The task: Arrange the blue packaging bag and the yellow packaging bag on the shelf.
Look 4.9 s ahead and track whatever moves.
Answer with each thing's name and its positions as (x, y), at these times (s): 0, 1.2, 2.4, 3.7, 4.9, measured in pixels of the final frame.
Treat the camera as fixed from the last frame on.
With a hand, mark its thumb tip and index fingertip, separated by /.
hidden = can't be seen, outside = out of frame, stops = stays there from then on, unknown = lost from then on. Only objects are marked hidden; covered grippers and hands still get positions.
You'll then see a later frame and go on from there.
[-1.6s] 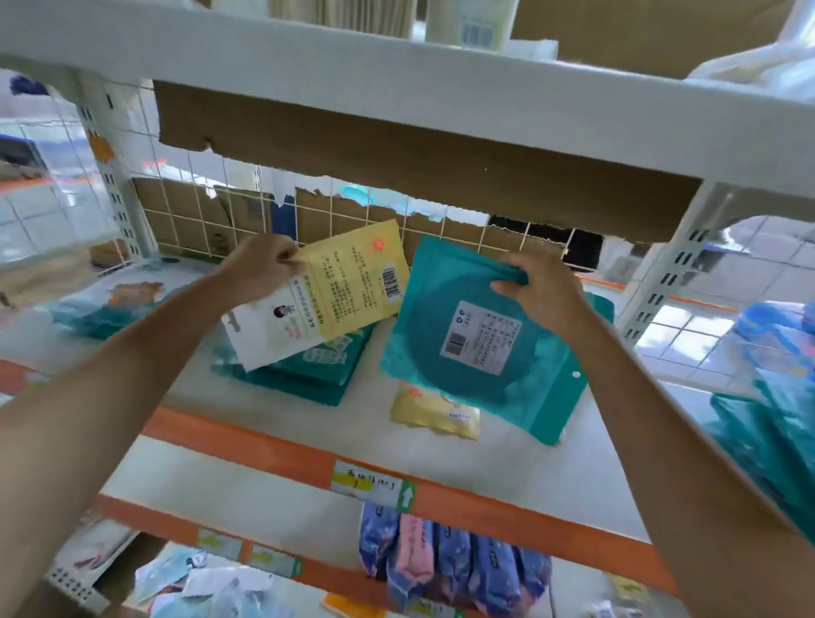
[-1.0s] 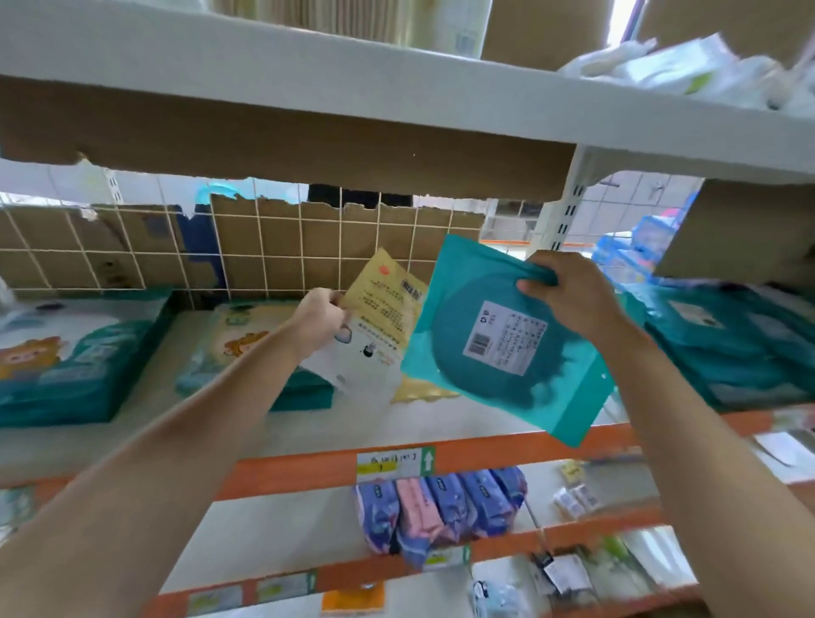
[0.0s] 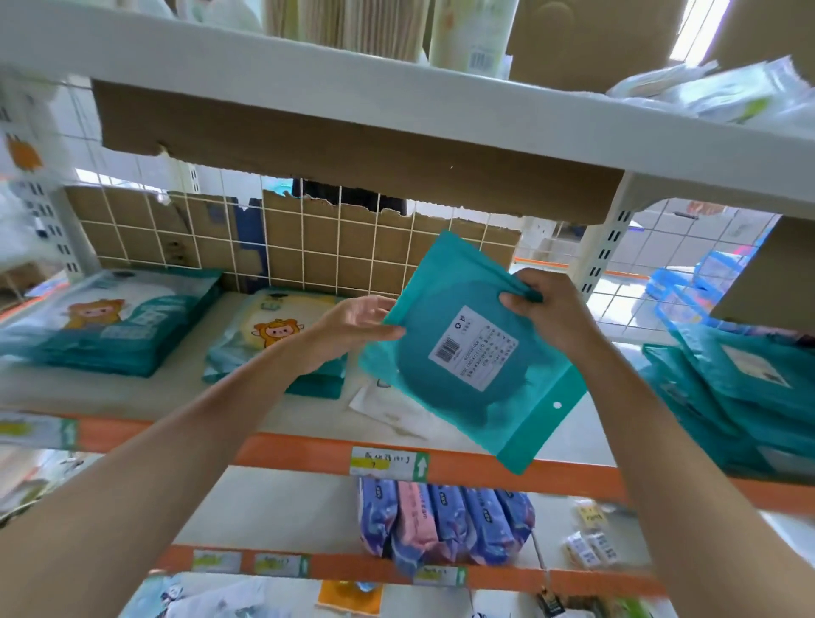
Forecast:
teal cartoon bag with gray ring: (474, 350) (387, 281) (363, 266) (320, 295) (296, 336)
left hand: (421, 334)/(411, 314) (326, 238)/(333, 252) (304, 286)/(305, 267) (263, 278)/(260, 267) (236, 328)/(233, 311)
right hand: (497, 294)/(501, 300) (422, 294)/(421, 285) (435, 288)/(436, 280) (398, 288)/(415, 279) (342, 338)/(351, 328)

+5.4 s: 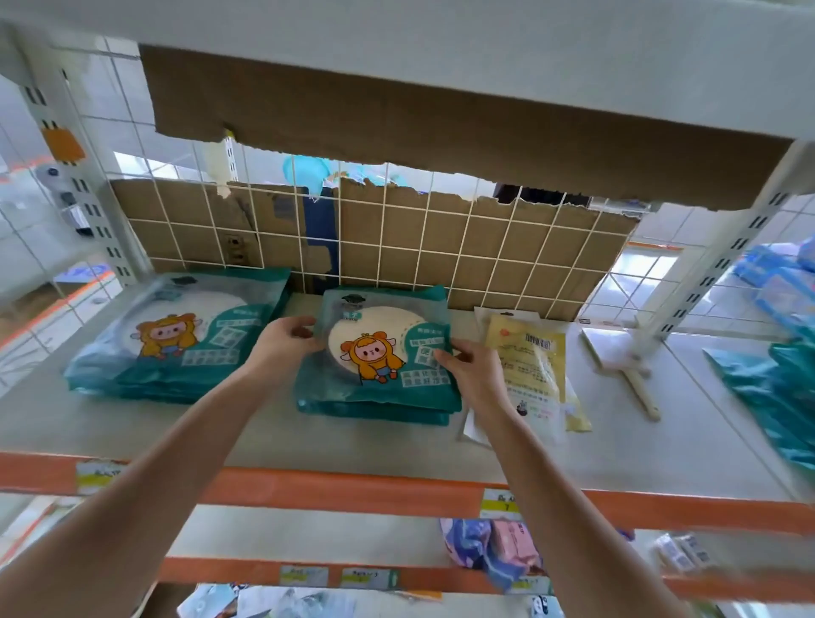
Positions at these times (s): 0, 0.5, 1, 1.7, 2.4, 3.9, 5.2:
yellow and white packaging bag: (527, 376) (527, 376) (527, 376) (527, 376) (548, 376) (631, 325) (535, 382)
teal cartoon bag with gray ring: (381, 348) (381, 343) (382, 344) (362, 339) stops
left hand: (324, 339)/(313, 319) (332, 329)/(319, 303) (348, 343)/(325, 311) (461, 355)/(453, 304) (575, 434)/(546, 376) (602, 313)/(551, 297) (550, 392)/(512, 339)
right hand: (436, 352)/(437, 342) (433, 339)/(447, 323) (439, 339)/(445, 324) (548, 363)/(572, 333) (612, 407)/(617, 360) (648, 326)/(654, 329) (596, 408)/(590, 374)

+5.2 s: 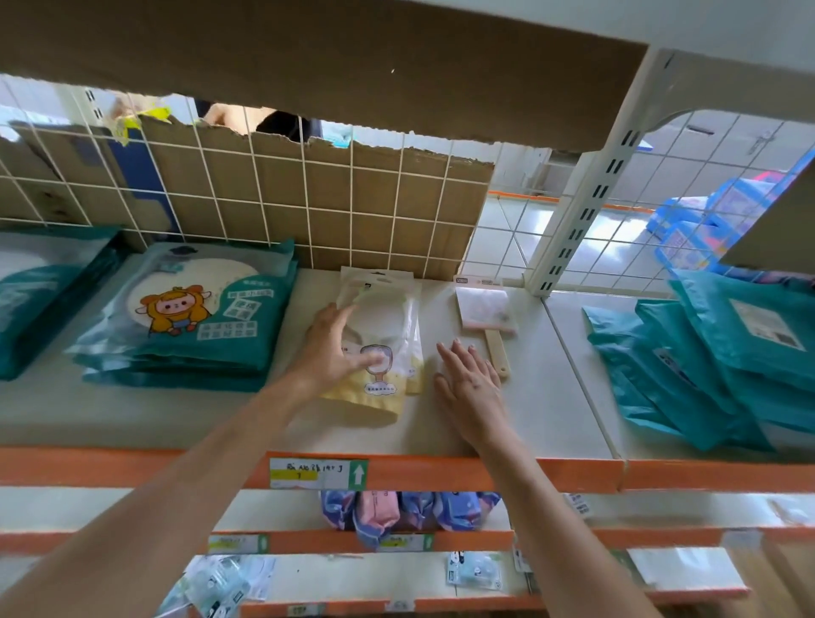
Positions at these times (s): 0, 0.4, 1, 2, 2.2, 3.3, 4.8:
left hand: (384, 355)/(356, 299) (394, 407)/(373, 335) (391, 391)/(370, 332) (385, 364)/(366, 311) (402, 361)/(394, 306) (740, 431)/(723, 366) (731, 362)/(771, 339)
right hand: (438, 370)/(441, 335) (434, 375)/(437, 339) (432, 371)/(421, 350) (440, 365)/(446, 326) (464, 368)/(474, 321) outside outside

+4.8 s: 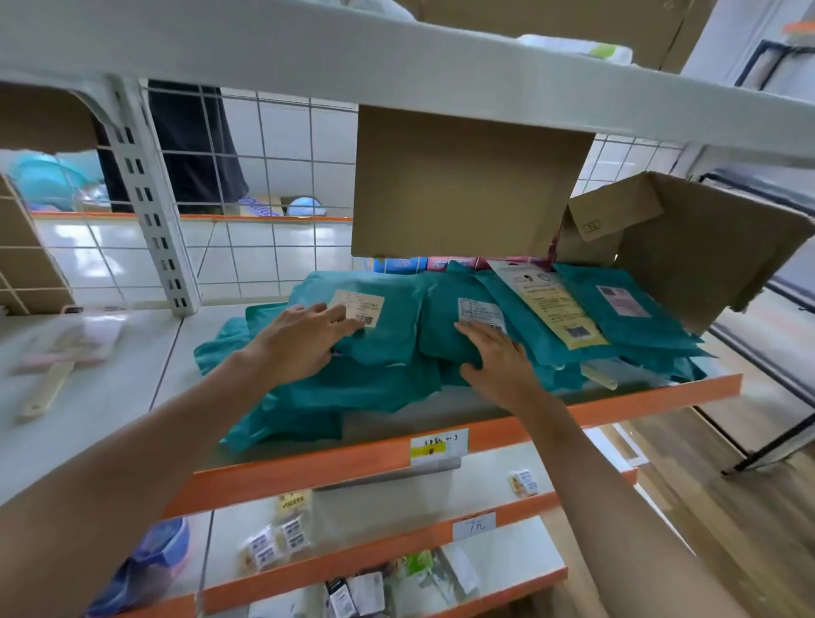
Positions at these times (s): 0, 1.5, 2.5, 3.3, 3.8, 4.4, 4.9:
teal cartoon bag with yellow ring: (357, 315) (358, 315) (342, 336) (276, 338) (97, 338) outside outside
yellow and white packaging bag: (548, 303) (504, 320) (474, 344) (482, 343) (295, 382) outside outside
left hand: (318, 350)/(355, 321) (326, 346)/(336, 328) (325, 336)/(287, 339) (245, 308)/(240, 310) (51, 285)/(52, 280) outside outside
right hand: (462, 362)/(457, 318) (504, 348)/(506, 354) (469, 356)/(505, 326) (504, 334)/(504, 329) (363, 363)/(352, 361) (98, 365)/(78, 372) outside

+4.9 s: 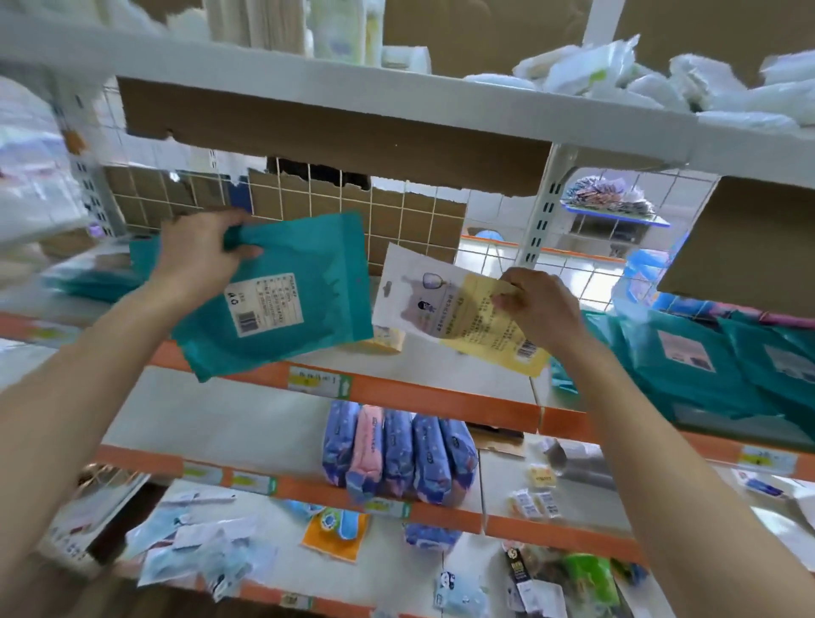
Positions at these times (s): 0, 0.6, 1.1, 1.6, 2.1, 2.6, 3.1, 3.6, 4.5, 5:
teal cartoon bag with yellow ring: (261, 296) (136, 240) (173, 231) (213, 241) (169, 251) (135, 231) (140, 195) (124, 157) (147, 235) (127, 241)
yellow and white packaging bag: (461, 310) (338, 297) (377, 320) (389, 334) stops
left hand: (260, 242)/(257, 223) (106, 187)/(107, 180) (131, 181)/(131, 173) (175, 192)/(177, 187) (139, 203)/(141, 201) (108, 198)/(111, 172) (112, 222)/(111, 203) (93, 164)/(68, 148) (103, 220)/(108, 211) (83, 228)/(99, 215)
right hand: (498, 293)/(498, 298) (363, 283)/(364, 282) (401, 312)/(390, 305) (375, 289)/(383, 276) (219, 248)/(228, 235) (179, 231)/(182, 220) (173, 200)/(189, 194) (187, 196)/(219, 183) (168, 261)/(198, 239) (145, 267)/(178, 242)

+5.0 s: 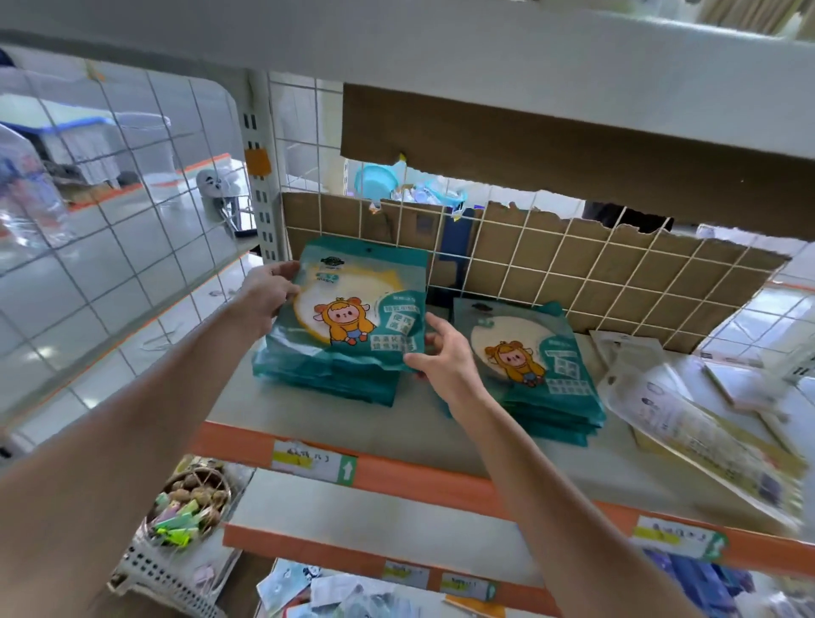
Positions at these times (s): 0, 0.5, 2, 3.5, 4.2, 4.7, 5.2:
yellow and white packaging bag: (700, 440) (700, 440) (700, 440) (699, 427) (776, 347) (700, 382) (641, 393)
left hand: (295, 290)/(304, 268) (294, 300)/(300, 279) (343, 286)/(337, 251) (656, 409)/(639, 360) (695, 354)/(642, 342) (663, 366)/(674, 360) (620, 360)/(611, 356)
right hand: (401, 356)/(422, 312) (387, 362)/(398, 329) (400, 330)/(420, 290) (704, 448)/(695, 431) outside (786, 393)/(772, 386) (742, 454)/(728, 411)

